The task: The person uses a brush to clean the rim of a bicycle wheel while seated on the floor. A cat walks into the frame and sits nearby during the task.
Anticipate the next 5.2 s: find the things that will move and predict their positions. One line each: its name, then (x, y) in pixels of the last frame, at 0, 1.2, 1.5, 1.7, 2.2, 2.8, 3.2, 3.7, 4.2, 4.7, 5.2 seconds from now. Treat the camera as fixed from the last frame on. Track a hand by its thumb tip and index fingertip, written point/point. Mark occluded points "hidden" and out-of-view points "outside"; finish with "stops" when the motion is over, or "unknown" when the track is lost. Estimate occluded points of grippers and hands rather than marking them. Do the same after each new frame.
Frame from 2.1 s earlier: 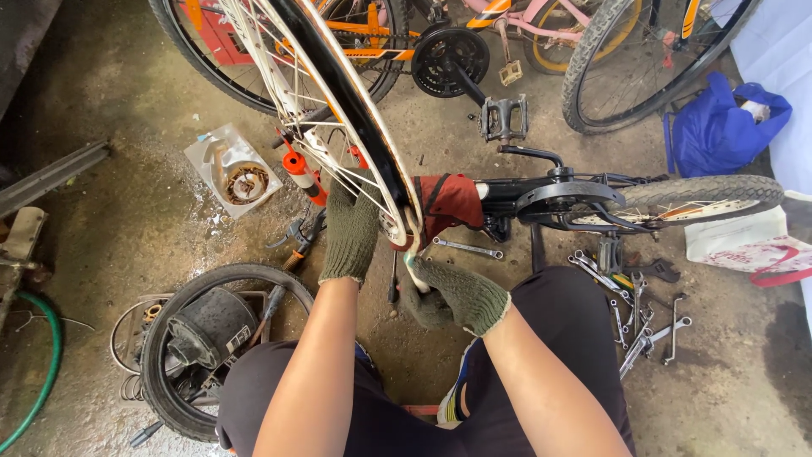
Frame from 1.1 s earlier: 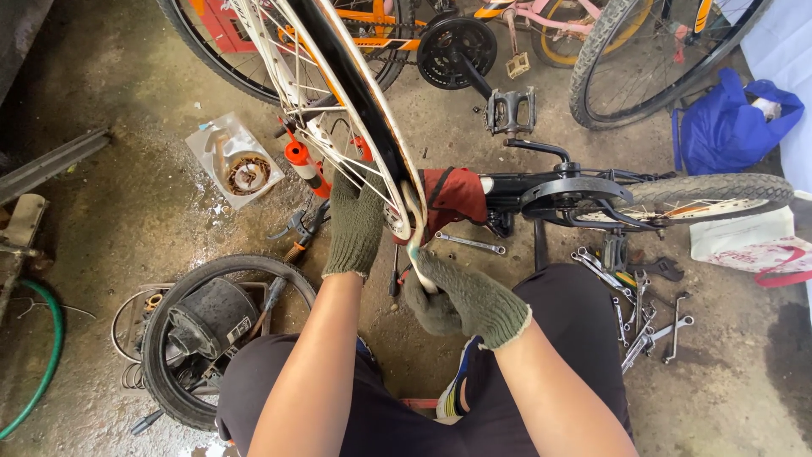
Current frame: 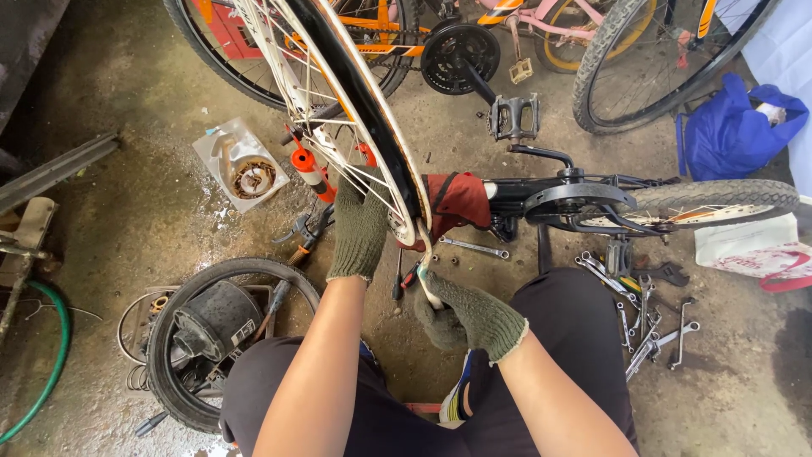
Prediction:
white and teal toothbrush: (424, 264) (417, 266) (415, 248) (410, 246) (424, 236) (423, 229) (424, 239) (417, 207) (421, 225) (426, 243) (420, 227)
left hand: (381, 180)/(380, 183) (380, 179)/(370, 173) (382, 173)/(374, 171) (377, 174)/(374, 171) (379, 171)/(367, 163) (388, 167)/(379, 163) (385, 176)/(377, 177) (377, 176)/(378, 180) (378, 173)/(375, 180) (377, 175)/(349, 149) (359, 178)/(336, 167)
right hand: (432, 277)/(428, 264) (429, 275)/(419, 289) (419, 260)/(427, 295) (417, 256)/(412, 284) (425, 247)/(425, 263) (416, 253)/(409, 254) (423, 255)/(414, 284) (420, 242)/(410, 264) (418, 261)/(405, 277) (415, 267)/(413, 259) (420, 250)/(411, 262)

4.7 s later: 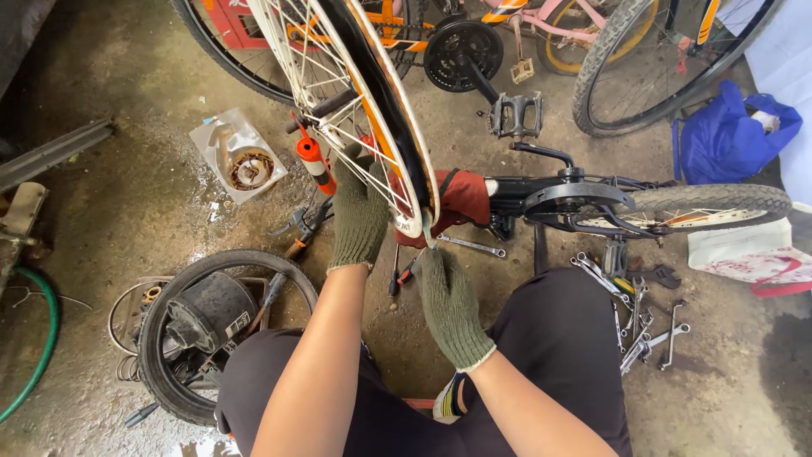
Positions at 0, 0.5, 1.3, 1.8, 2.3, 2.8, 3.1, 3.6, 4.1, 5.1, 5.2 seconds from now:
white and teal toothbrush: (429, 237) (425, 221) (434, 234) (435, 226) (434, 202) (433, 227) (426, 217) (428, 202) (435, 220) (428, 206) (434, 228)
left hand: (382, 169)/(355, 142) (367, 170)/(343, 158) (404, 180)/(406, 173) (404, 173)/(402, 181) (404, 174)/(400, 186) (405, 175)/(399, 181) (398, 178)/(401, 188) (404, 181)/(408, 192) (406, 176)/(399, 184) (395, 177)/(394, 189) (398, 178)/(391, 184)
right hand: (418, 261)/(415, 253) (426, 243)/(416, 255) (430, 257)/(426, 252) (435, 251)/(432, 262) (436, 237)/(430, 242) (432, 251)/(429, 249) (426, 244)/(421, 250) (427, 237)/(419, 242) (438, 241)/(432, 258) (427, 241)/(422, 251) (434, 256)/(427, 271)

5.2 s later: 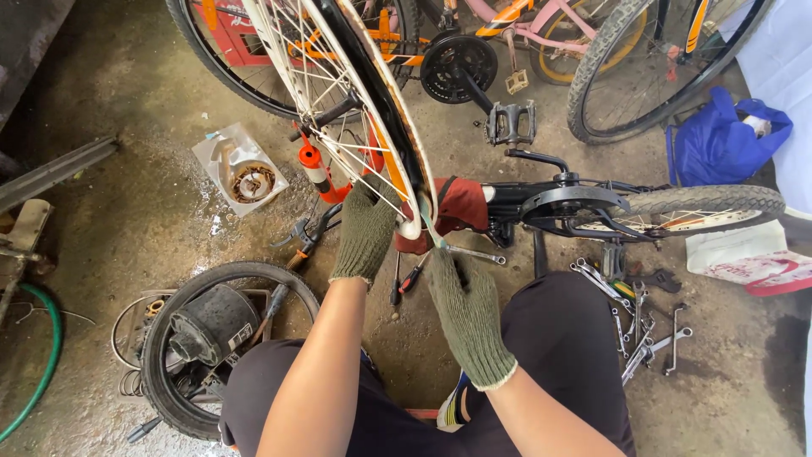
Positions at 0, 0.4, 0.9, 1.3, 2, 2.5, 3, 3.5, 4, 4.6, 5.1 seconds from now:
white and teal toothbrush: (434, 234) (421, 194) (436, 235) (428, 194) (415, 192) (434, 220) (434, 237) (421, 198) (433, 226) (437, 248) (429, 239)
left hand: (398, 185)/(392, 192) (389, 186)/(400, 192) (392, 184)/(400, 196) (398, 189)/(393, 189) (393, 194)/(385, 185) (398, 187)/(396, 195) (393, 188)/(387, 181) (393, 185)/(384, 177) (393, 182)/(386, 183) (385, 175)/(380, 176) (369, 162)/(379, 176)
right hand: (435, 261)/(429, 276) (424, 226)/(413, 240) (443, 258)/(436, 270) (437, 222)/(426, 241) (424, 227)/(411, 233) (440, 248)/(429, 261) (438, 257)/(428, 270) (432, 227)/(417, 237) (440, 248)/(431, 263) (447, 269)/(439, 288) (433, 259)/(427, 279)

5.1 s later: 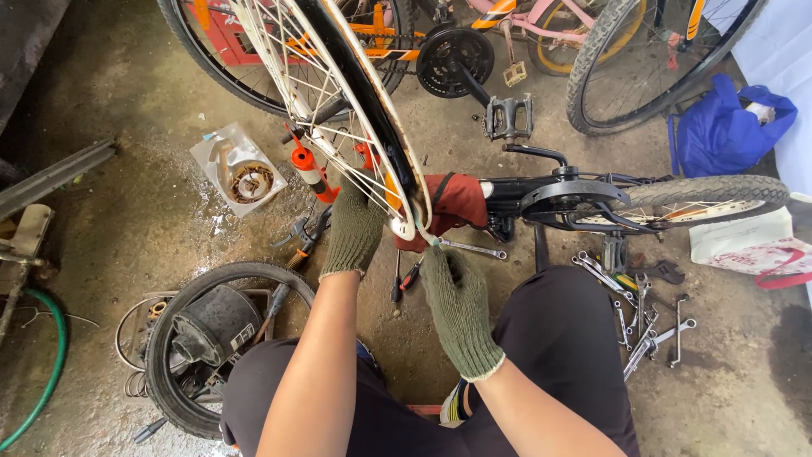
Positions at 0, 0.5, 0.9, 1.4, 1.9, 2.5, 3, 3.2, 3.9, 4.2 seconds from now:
white and teal toothbrush: (426, 236) (414, 206) (427, 235) (419, 208) (416, 213) (413, 212) (429, 231) (418, 205) (413, 197) (430, 236)
left hand: (365, 160)/(376, 174) (385, 188)/(376, 173) (379, 183)/(374, 175) (372, 188)/(356, 160) (377, 189)/(357, 178) (392, 176)/(376, 163) (387, 174)/(370, 157) (388, 171)/(370, 156) (379, 171)/(373, 158) (373, 171)/(369, 156)
right hand: (431, 257)/(426, 276) (419, 234)/(412, 254) (432, 262)/(427, 260) (426, 232)/(420, 250) (425, 237)/(417, 252) (420, 239)/(402, 248) (437, 254)/(429, 272) (429, 234)/(419, 252) (421, 228)/(409, 255) (434, 258)/(426, 285)

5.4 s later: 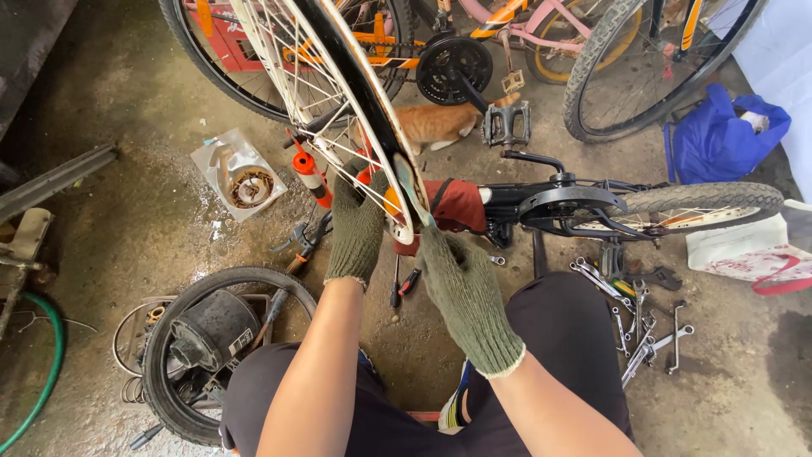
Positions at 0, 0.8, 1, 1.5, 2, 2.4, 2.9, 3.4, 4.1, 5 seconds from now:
white and teal toothbrush: (419, 208) (410, 212) (420, 237) (413, 209) (429, 243) (419, 221) (415, 216) (426, 250) stops
left hand: (385, 181)/(374, 160) (384, 170)/(375, 163) (379, 169)/(381, 169) (384, 166)/(374, 157) (393, 175)/(369, 154) (386, 160)/(378, 159) (384, 171)/(362, 156) (376, 167)/(359, 162) (379, 185)/(364, 164) (378, 184)/(366, 167)
right hand: (430, 237)/(421, 262) (414, 242)/(403, 253) (421, 256)/(411, 281) (417, 239)/(402, 252) (435, 265)/(424, 269) (421, 248)/(411, 262) (420, 244)/(410, 264) (430, 272)/(428, 292) (425, 268)/(418, 290) (427, 272)/(421, 290)

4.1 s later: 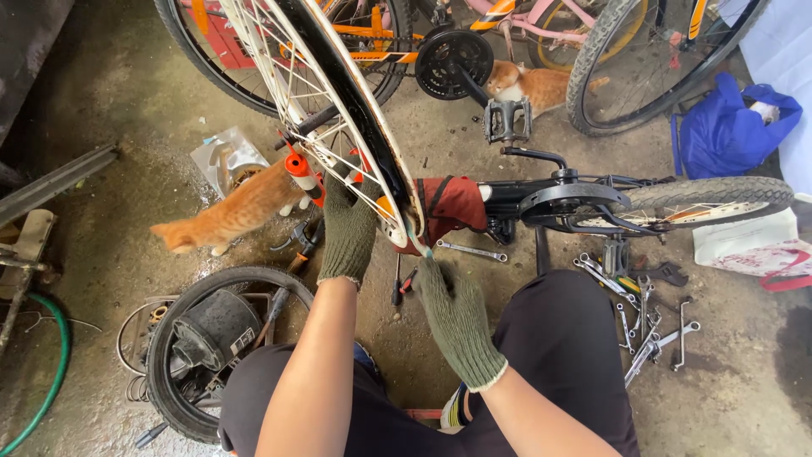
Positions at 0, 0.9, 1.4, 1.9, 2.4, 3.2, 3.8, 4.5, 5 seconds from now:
white and teal toothbrush: (420, 246) (422, 247) (403, 214) (416, 228) (418, 250) (418, 248) (415, 235) (414, 230) (408, 208)
right hand: (422, 265)/(415, 287) (424, 268)/(419, 287) (408, 243)/(398, 260) (419, 252)/(414, 267) (416, 280)/(411, 280) (419, 269)/(410, 286) (417, 255)/(412, 279) (417, 256)/(408, 275) (418, 245)/(398, 251)

